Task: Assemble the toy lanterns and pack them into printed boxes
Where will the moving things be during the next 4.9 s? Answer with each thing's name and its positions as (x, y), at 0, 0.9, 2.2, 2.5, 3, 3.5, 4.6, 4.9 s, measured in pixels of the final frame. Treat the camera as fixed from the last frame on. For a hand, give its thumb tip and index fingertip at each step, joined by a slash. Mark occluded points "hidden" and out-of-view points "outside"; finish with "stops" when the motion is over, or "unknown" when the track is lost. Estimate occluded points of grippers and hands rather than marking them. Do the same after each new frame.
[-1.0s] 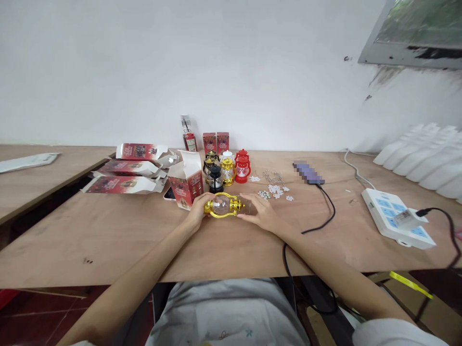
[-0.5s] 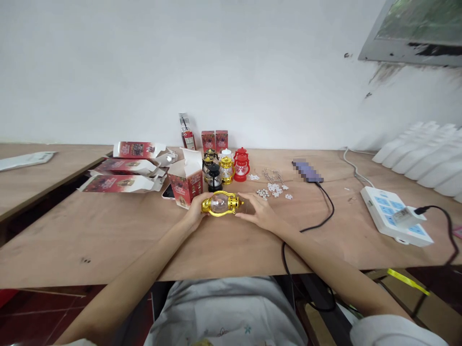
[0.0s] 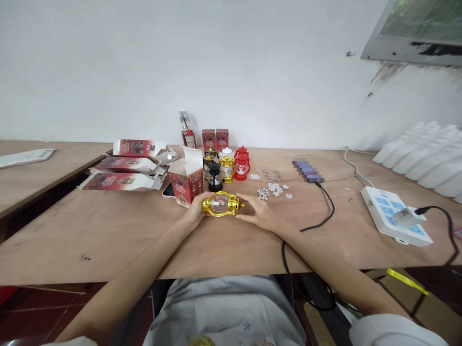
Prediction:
gold toy lantern: (221, 204) (220, 204) (234, 196) (238, 185) (235, 189) (246, 196) (243, 169) (252, 158)
red printed box: (187, 182) (187, 182) (187, 182) (187, 182) (187, 182) (187, 182) (231, 202) (234, 195)
left hand: (214, 194)/(217, 198) (211, 192)/(215, 196) (234, 204)/(226, 196) (238, 194)/(233, 191) (230, 188)/(236, 193) (242, 207)/(235, 204) (240, 192)/(234, 173) (239, 197)/(221, 177)
right hand: (238, 217)/(236, 195) (237, 217)/(236, 196) (254, 198)/(244, 189) (247, 206)/(236, 192) (251, 192)/(254, 179) (243, 203)/(242, 188) (252, 175)/(229, 167) (253, 157)/(246, 152)

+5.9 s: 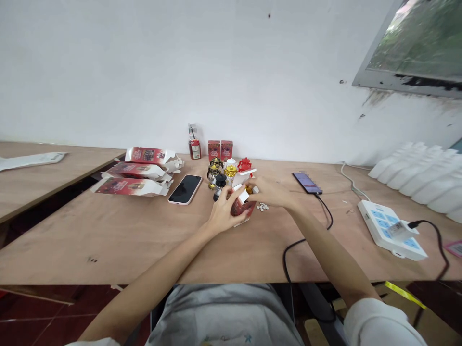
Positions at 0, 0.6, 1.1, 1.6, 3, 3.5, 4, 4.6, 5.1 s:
red printed box: (242, 200) (241, 203) (243, 203) (242, 203) (239, 147) (244, 144) (241, 149) stops
left hand: (246, 212)/(245, 187) (244, 209)/(243, 188) (246, 211)/(234, 185) (244, 205)/(229, 184) (248, 221)/(246, 208) stops
right hand: (250, 197)/(242, 193) (245, 188)/(247, 167) (251, 184)/(241, 179) (246, 188)/(238, 186) (243, 147)/(244, 136) (242, 141)/(246, 131) (241, 148)/(242, 139) (234, 146)/(235, 136) (220, 193)/(219, 181)

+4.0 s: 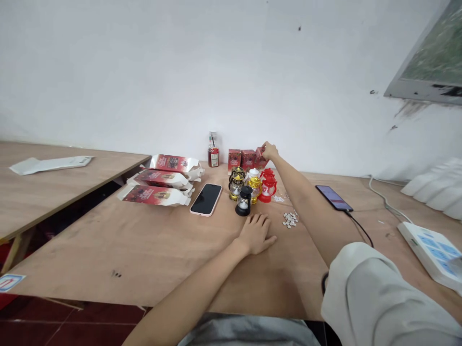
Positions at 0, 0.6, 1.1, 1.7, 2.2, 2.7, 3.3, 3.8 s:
black toy lantern: (244, 201) (244, 201) (248, 204) (280, 201) (299, 213) (291, 220) (292, 220) hidden
left hand: (277, 238)/(272, 223) (276, 238)/(271, 222) (276, 237)/(273, 221) (284, 233)/(281, 222) (277, 220)/(277, 221) (290, 218)/(291, 218) (289, 219)/(290, 218) (293, 231)/(285, 209)
right hand: (262, 157)/(263, 148) (256, 155)/(257, 144) (246, 205)/(244, 192) (283, 210)/(283, 199) (282, 220)/(293, 207) (284, 223)/(289, 213) (286, 224)/(290, 213) unknown

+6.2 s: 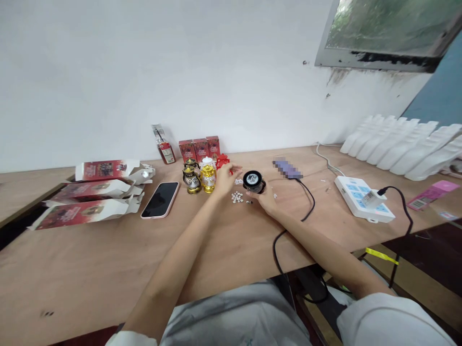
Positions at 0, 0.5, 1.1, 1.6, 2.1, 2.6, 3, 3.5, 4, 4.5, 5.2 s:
black toy lantern: (253, 183) (252, 184) (252, 183) (252, 185) (251, 187) (248, 190) (247, 194) (277, 170) (263, 175) (221, 202) (223, 201)
small white battery cover: hidden hidden hidden hidden hidden hidden hidden hidden hidden (198, 196) (208, 198)
left hand: (240, 172)/(242, 169) (252, 178)/(252, 178) (230, 199)/(234, 198) (230, 190)/(233, 192) (248, 179)/(249, 182) (246, 186)/(246, 186) (249, 194)/(247, 185) (261, 196)/(262, 196) (239, 186)/(239, 190) (201, 193)/(199, 192) (213, 202)/(209, 192)
right hand: (245, 192)/(253, 180) (244, 194)/(251, 181) (245, 191)/(252, 181) (245, 193)/(252, 182) (243, 195)/(251, 183) (243, 197)/(249, 185) (248, 197)/(250, 187) (270, 177)/(280, 167) (255, 184)/(265, 173) (215, 214)/(220, 197) (220, 214)/(224, 199)

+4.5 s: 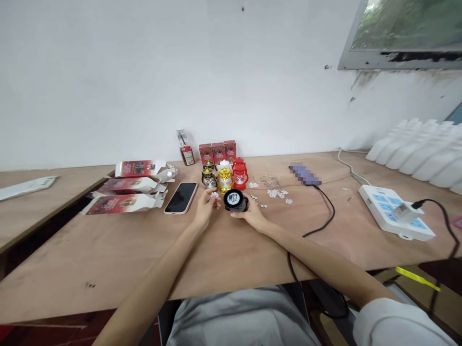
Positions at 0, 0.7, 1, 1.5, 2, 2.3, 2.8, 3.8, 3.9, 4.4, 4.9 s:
small white battery cover: (214, 195) (225, 197) (229, 199) (229, 197) (233, 199) (232, 200) (232, 200) (232, 202) (232, 201) (233, 205) (233, 206)
left hand: (218, 193)/(215, 191) (229, 201)/(226, 192) (230, 201)/(232, 191) (226, 199)/(229, 194) (227, 203)/(230, 202) (225, 202)/(227, 202) (228, 201)/(227, 204) (229, 204)/(228, 206) (230, 204)/(229, 205) (237, 208)/(232, 200) (238, 209)/(232, 200)
right hand: (229, 213)/(235, 197) (234, 214)/(239, 199) (235, 212)/(240, 199) (235, 213)/(240, 199) (236, 212)/(241, 199) (236, 213)/(240, 200) (237, 212)/(241, 199) (239, 212)/(241, 200) (239, 211)/(241, 200) stops

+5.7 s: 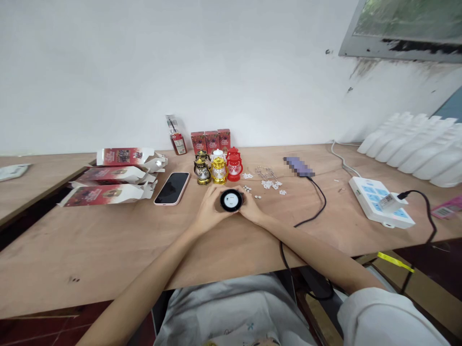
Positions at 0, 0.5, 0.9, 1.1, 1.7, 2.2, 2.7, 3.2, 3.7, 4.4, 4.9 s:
right hand: (229, 206)/(229, 196) (228, 207)/(227, 198) (229, 207)/(228, 199) (229, 207)/(228, 199) (229, 207)/(229, 200) (232, 203)/(232, 185) (253, 183)/(252, 175) (257, 184)/(253, 176) (258, 183)/(252, 180) (258, 182)/(253, 181) (241, 184)/(240, 183)

